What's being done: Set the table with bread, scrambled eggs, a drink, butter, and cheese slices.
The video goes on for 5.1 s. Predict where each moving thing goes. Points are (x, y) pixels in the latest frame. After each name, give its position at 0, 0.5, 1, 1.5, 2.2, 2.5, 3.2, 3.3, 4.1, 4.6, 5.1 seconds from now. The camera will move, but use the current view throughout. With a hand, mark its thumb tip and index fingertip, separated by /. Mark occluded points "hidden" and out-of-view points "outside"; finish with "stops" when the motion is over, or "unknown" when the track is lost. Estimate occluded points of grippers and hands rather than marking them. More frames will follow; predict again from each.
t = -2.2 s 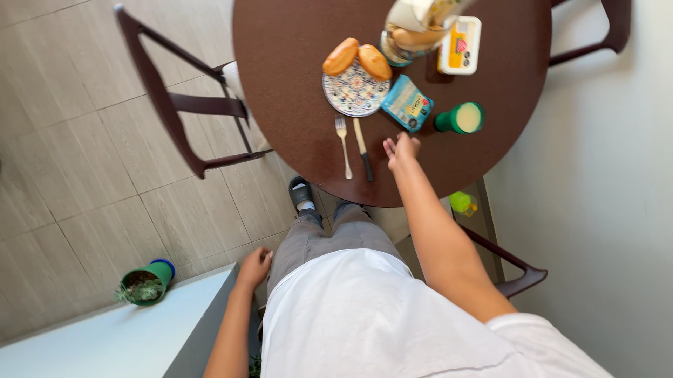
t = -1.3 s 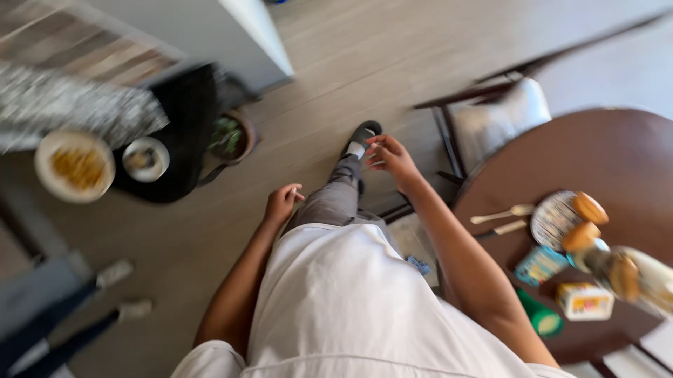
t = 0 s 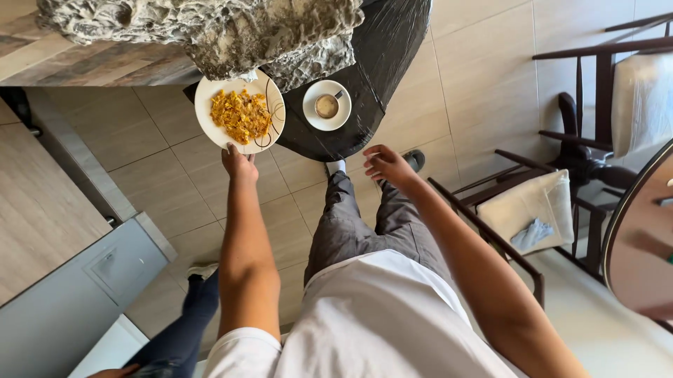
white plate of scrambled eggs: (240, 111) (245, 121) (305, 221) (463, 317) (571, 346) (582, 319) (575, 298) (575, 294) (553, 282) (549, 277) (545, 272)
left hand: (228, 144)/(226, 143) (227, 155)/(226, 148) (246, 218)/(249, 208) (380, 262)/(382, 256) (388, 237)/(383, 227) (382, 206)/(377, 200) (471, 190)/(462, 186) (486, 199)/(477, 194) (522, 198)/(513, 194) (532, 205)/(521, 201) (522, 202)/(512, 198)
right hand: (372, 159)/(366, 155) (385, 166)/(380, 165) (367, 212)/(361, 205) (470, 294)/(454, 279) (536, 349)/(532, 336) (542, 331)/(540, 322) (551, 317)/(547, 309) (552, 313)/(548, 305) (544, 304)/(536, 298) (551, 303)/(538, 301) (556, 301)/(541, 301)

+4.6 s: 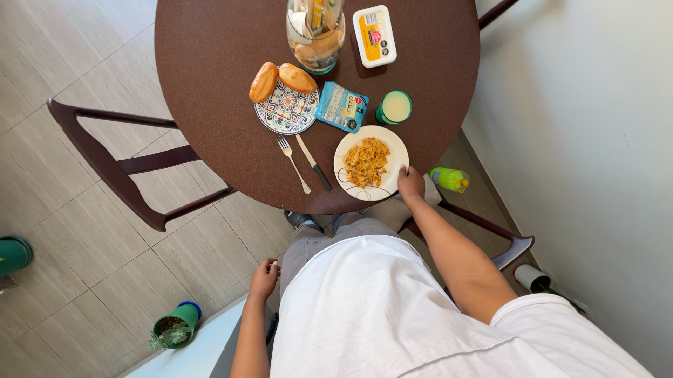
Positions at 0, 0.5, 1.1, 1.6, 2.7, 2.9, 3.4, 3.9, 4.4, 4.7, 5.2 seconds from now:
white plate of scrambled eggs: (371, 163) (367, 165) (371, 178) stops
green cup with drink: (393, 108) (393, 108) (393, 108) (404, 114) (441, 91) stops
blue cheese package: (342, 107) (342, 107) (342, 107) (342, 107) (342, 107) (342, 107) (340, 117) (320, 136) (253, 192) (237, 190) (225, 186)
left hand: (276, 261)/(277, 261) (277, 264)/(277, 264) (271, 256)/(270, 255) (262, 249)/(265, 249) (263, 270)/(264, 270) (266, 268)/(267, 268) (257, 292)/(259, 292) (214, 256)/(221, 253) (248, 197)/(246, 201) (234, 199)/(229, 205) (232, 202)/(237, 197)
right hand: (402, 165)/(404, 174) (397, 168)/(401, 176) (393, 149)/(422, 115) (394, 128)/(409, 95) (411, 84)/(427, 64) (357, 122)/(368, 98) (350, 116)/(358, 114) (334, 133)/(344, 127) (259, 187)/(266, 175) (253, 184)/(254, 168) (233, 200)/(230, 189)

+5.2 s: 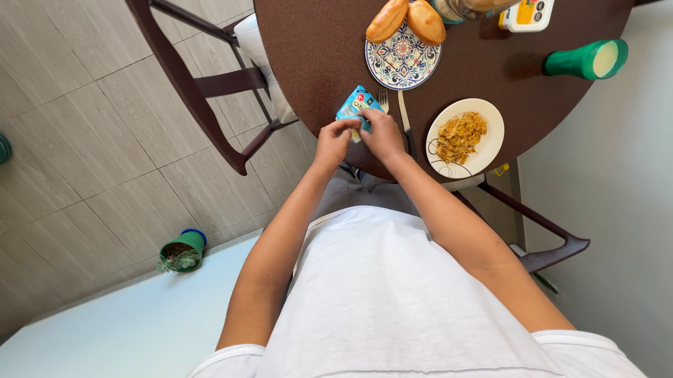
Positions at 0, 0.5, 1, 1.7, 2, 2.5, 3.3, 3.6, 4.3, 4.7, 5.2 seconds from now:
blue cheese package: (359, 109) (355, 124) (360, 126) (362, 124) (368, 125) (376, 145) (382, 170) (381, 135) (371, 130) stops
left hand: (349, 129)/(355, 125) (358, 124)/(353, 121) (357, 128)/(347, 122) (353, 115)/(354, 112) (358, 110)/(356, 110) (367, 141)/(363, 140) (372, 195)/(365, 193) (357, 138)/(356, 144) (355, 109)/(352, 119) (356, 104)/(350, 105) (364, 128)/(349, 121)
right hand: (359, 128)/(359, 115) (364, 120)/(364, 114) (374, 120)/(372, 110) (364, 112)/(369, 106) (370, 111)/(372, 108) (385, 134)/(384, 125) (398, 179)/(391, 167) (395, 137)/(398, 131) (385, 132)/(386, 132) (382, 128)/(378, 138) (382, 131)/(374, 113)

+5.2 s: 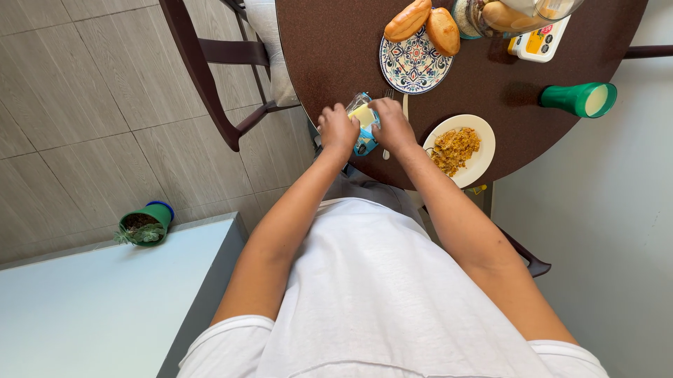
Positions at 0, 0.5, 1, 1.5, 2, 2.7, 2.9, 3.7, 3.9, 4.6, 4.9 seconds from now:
blue cheese package: (364, 125) (361, 126) (361, 130) (362, 133) (361, 140) (365, 142) (360, 139) (368, 133) (368, 135) (374, 131) (372, 131)
left hand: (357, 121)/(344, 112) (359, 137)/(351, 134) (349, 128)/(339, 123) (338, 128)/(344, 123) (343, 124)/(345, 126) (345, 126)/(344, 123) (343, 102)/(343, 100) (364, 128)/(368, 115) (364, 132)/(368, 119) (360, 139)/(367, 122) (362, 156)/(373, 118)
right hand: (375, 126)/(370, 107) (369, 124)/(366, 105) (365, 130)/(354, 112) (363, 127)/(352, 119) (353, 120)/(351, 119) (357, 122)/(354, 121) (360, 116)/(357, 116) (371, 125)/(369, 118) (371, 127)/(369, 116) (384, 132)/(377, 125) (379, 130)/(373, 126)

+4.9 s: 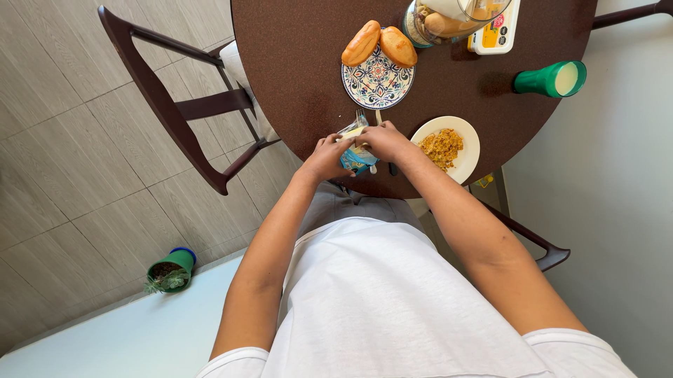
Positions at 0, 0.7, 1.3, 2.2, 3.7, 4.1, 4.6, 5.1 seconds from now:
yellow cheese slice: hidden hidden hidden (353, 159) (340, 150) (336, 149) (335, 158) (324, 156)
left hand: (351, 178)/(355, 140) (357, 149)/(355, 143) (357, 159)/(356, 149) (351, 156)/(347, 158) (334, 142)/(334, 141) (332, 142)/(333, 140) (335, 155)/(333, 151) (323, 151)/(321, 149)
right hand: (365, 150)/(359, 147) (359, 149)/(359, 147) (354, 157)/(354, 155) (370, 157)/(377, 153) (374, 155)/(377, 150) (368, 156)/(371, 146) (345, 157)/(351, 144) (349, 157)/(352, 152)

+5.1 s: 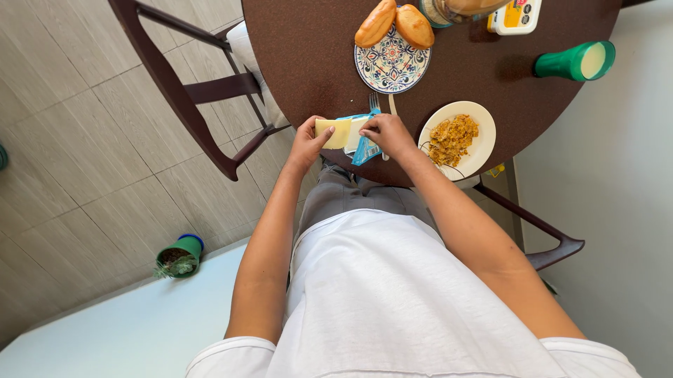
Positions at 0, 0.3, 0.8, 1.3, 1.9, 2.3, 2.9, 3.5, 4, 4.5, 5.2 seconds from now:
blue cheese package: (363, 141) (355, 142) (346, 141) (338, 139) (380, 119) stops
yellow cheese slice: (333, 133) (324, 133) (302, 136) (295, 133) (430, 145) (491, 135) (487, 118) (487, 115) (485, 112) (486, 114) (492, 110)
left hand: (333, 128)/(331, 127) (323, 128)/(320, 126) (300, 131)/(298, 128) (298, 130)/(295, 127) (424, 138)/(424, 131) (473, 124)/(467, 116) (468, 104)/(469, 97) (465, 103)/(467, 88) (464, 111)/(464, 101) (463, 112)/(463, 105) (391, 122)/(383, 113)
right hand: (360, 134)/(363, 129) (359, 126)/(357, 129) (345, 129)/(345, 131) (332, 138)/(334, 126) (429, 150)/(429, 140) (499, 137)/(495, 132) (491, 124)/(492, 123) (489, 125)/(492, 120) (487, 122)/(488, 122) (490, 124)/(491, 124) (475, 129)/(477, 120)

